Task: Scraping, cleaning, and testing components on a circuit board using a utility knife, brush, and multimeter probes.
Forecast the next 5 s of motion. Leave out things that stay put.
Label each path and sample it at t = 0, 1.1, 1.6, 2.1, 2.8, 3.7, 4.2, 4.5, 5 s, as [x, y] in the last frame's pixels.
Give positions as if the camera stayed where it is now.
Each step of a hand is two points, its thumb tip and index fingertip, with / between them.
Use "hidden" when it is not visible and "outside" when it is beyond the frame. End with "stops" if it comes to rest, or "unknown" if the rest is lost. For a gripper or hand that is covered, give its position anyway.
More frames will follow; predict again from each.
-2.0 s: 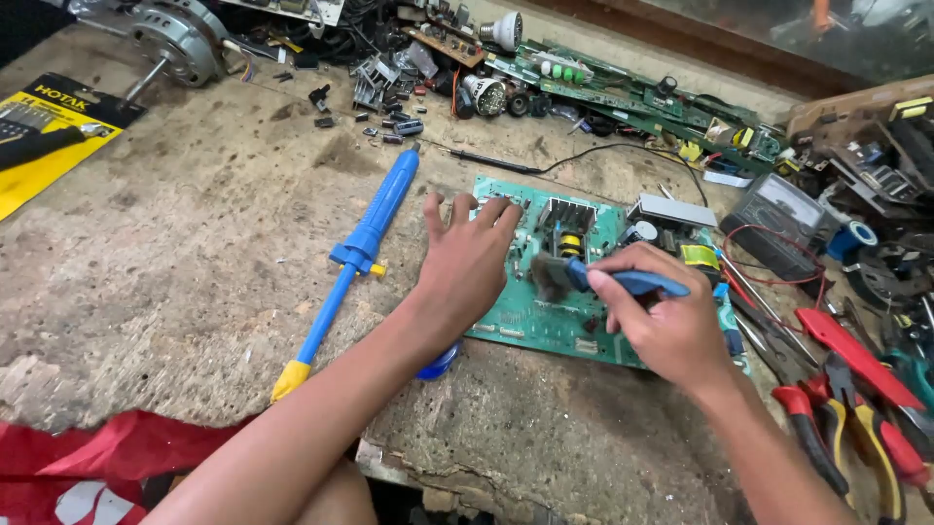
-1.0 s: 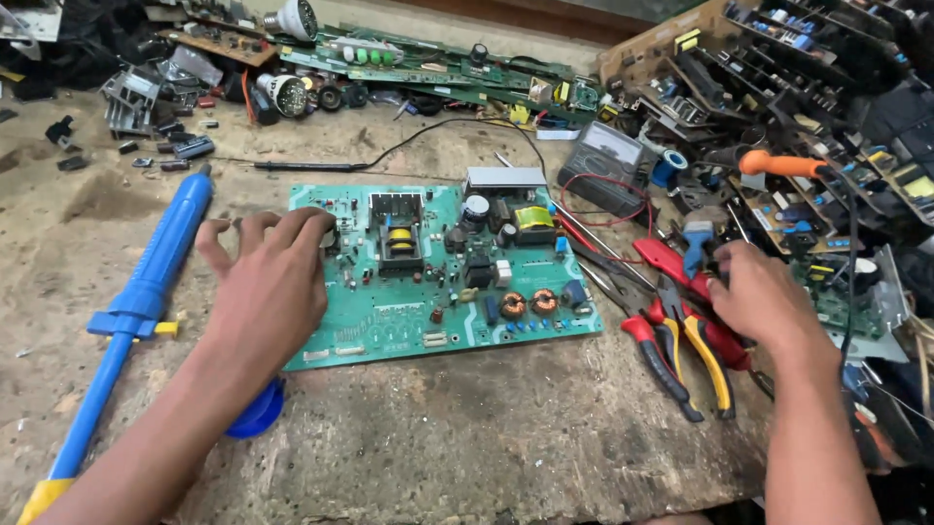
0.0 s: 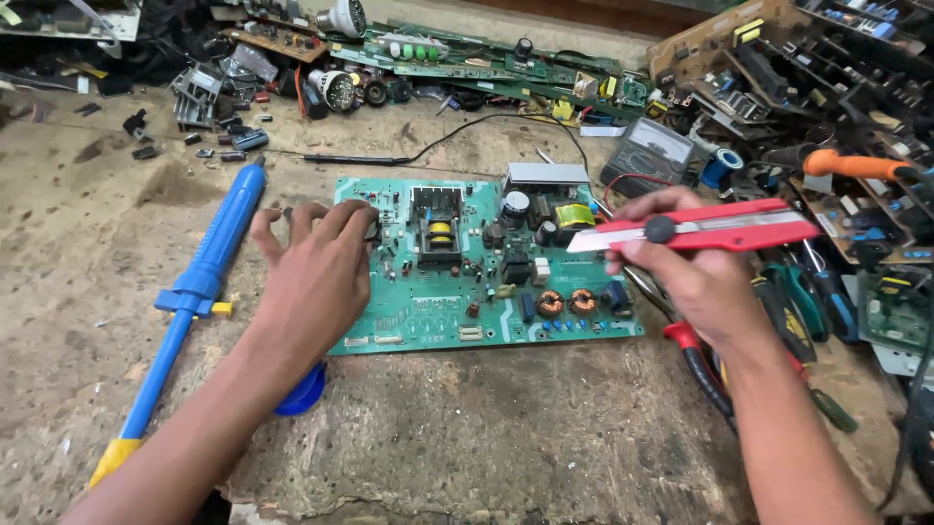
red utility knife: [700, 230] [535, 298] [554, 308] [549, 312] [551, 317] [548, 334] [550, 332] [554, 330] [548, 343]
right hand: [623, 246]/[630, 222] [503, 296]/[509, 279] [519, 309]/[529, 288] [513, 318]/[522, 298] [514, 313]/[530, 303] [503, 332]/[522, 315] [505, 332]/[523, 315] [508, 333]/[527, 316] [502, 340]/[521, 323]

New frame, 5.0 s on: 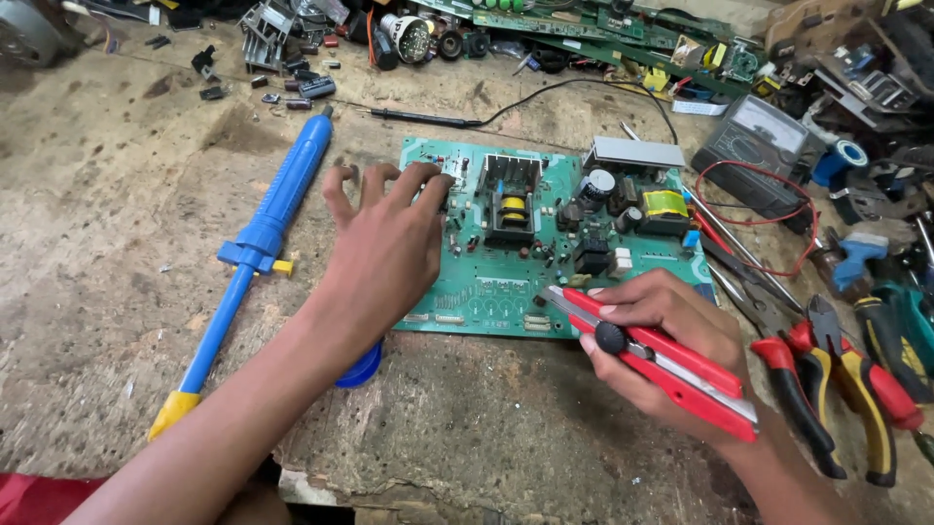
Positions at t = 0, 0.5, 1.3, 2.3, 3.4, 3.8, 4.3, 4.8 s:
red utility knife: [652, 359] [620, 372] [608, 385] [645, 355] [588, 342] [593, 330] [584, 342] [578, 344]
right hand: [584, 342]/[609, 325] [566, 355]/[580, 337] [561, 373]/[569, 348] [581, 334]/[604, 321] [548, 345]/[559, 309] [555, 337]/[563, 290] [545, 346]/[552, 305] [540, 346]/[550, 304]

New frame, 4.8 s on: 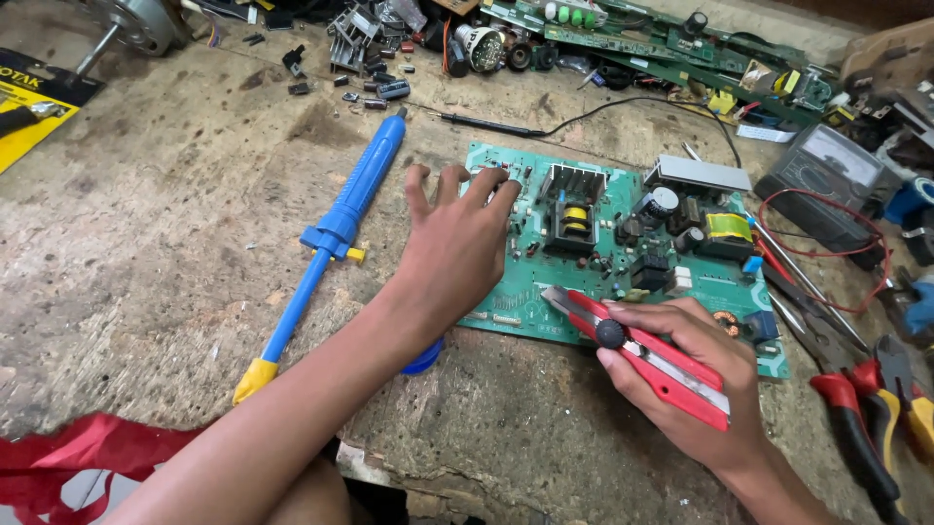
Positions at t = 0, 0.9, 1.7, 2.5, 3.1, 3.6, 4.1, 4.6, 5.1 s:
red utility knife: [642, 354] [637, 357] [628, 352] [623, 352] [621, 354] [621, 356] [619, 356] [626, 358] [618, 355]
right hand: [602, 353]/[616, 312] [597, 355]/[611, 318] [589, 352]/[604, 310] [585, 352]/[595, 311] [579, 356]/[593, 315] [582, 355]/[593, 318] stops

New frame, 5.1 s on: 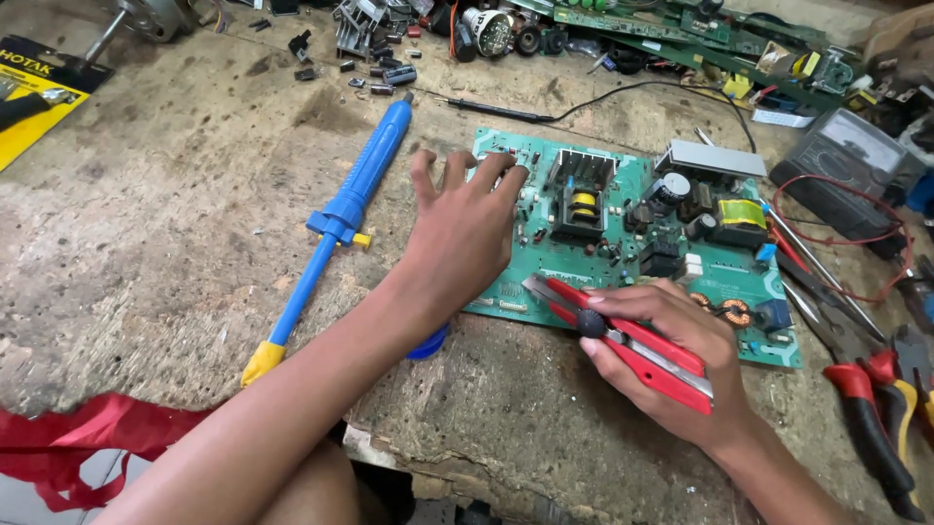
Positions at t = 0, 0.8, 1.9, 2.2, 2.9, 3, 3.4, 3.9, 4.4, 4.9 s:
red utility knife: [625, 341] [622, 343] [619, 345] [616, 340] [619, 344] [613, 339] [615, 343] [619, 343] [632, 331] [647, 334]
right hand: [583, 344]/[595, 309] [581, 343]/[594, 312] [580, 348]/[587, 313] [582, 346]/[589, 311] [583, 351]/[590, 316] [578, 346]/[582, 311] [579, 354]/[586, 316] [583, 354]/[587, 315] [596, 334]/[605, 296] [610, 339]/[616, 302]

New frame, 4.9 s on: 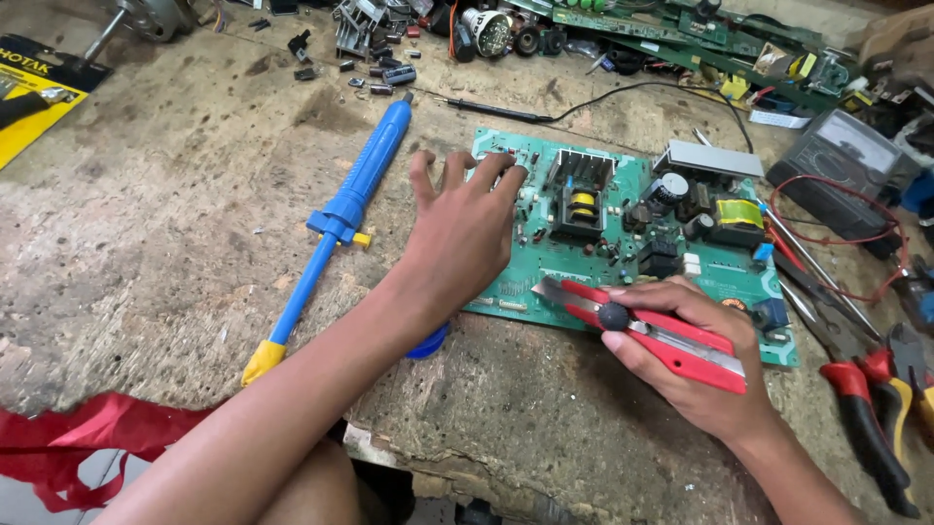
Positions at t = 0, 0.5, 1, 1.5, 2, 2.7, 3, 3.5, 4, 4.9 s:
red utility knife: [645, 332] [649, 330] [661, 326] [666, 332] [682, 328] [691, 334] [685, 334] [688, 336] [673, 327] [661, 331]
right hand: [608, 337]/[614, 301] [616, 332]/[622, 296] [624, 329]/[632, 294] [625, 334]/[637, 299] [642, 328]/[653, 293] [642, 333]/[660, 300] [639, 330]/[654, 301] [644, 335]/[659, 304] [635, 328]/[643, 292] [623, 333]/[633, 299]

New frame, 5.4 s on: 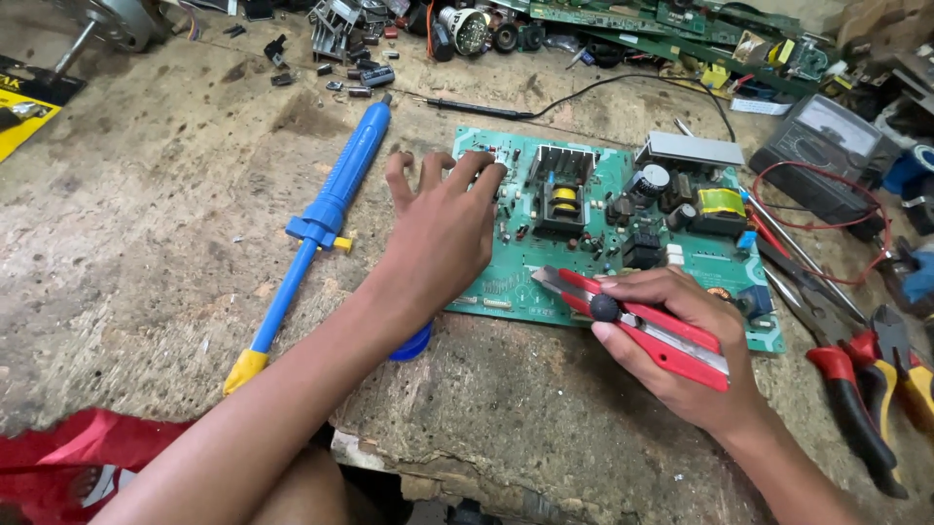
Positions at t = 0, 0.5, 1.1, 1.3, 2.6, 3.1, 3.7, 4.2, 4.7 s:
red utility knife: [635, 327] [617, 327] [624, 328] [615, 327] [612, 332] [606, 330] [608, 333] [612, 331] [601, 324]
right hand: [599, 327]/[609, 292] [582, 333]/[592, 295] [587, 331]/[597, 299] [582, 332]/[587, 295] [577, 338]/[584, 302] [571, 335]/[578, 299] [571, 337]/[578, 301] [576, 338]/[583, 303] [571, 328]/[574, 294]

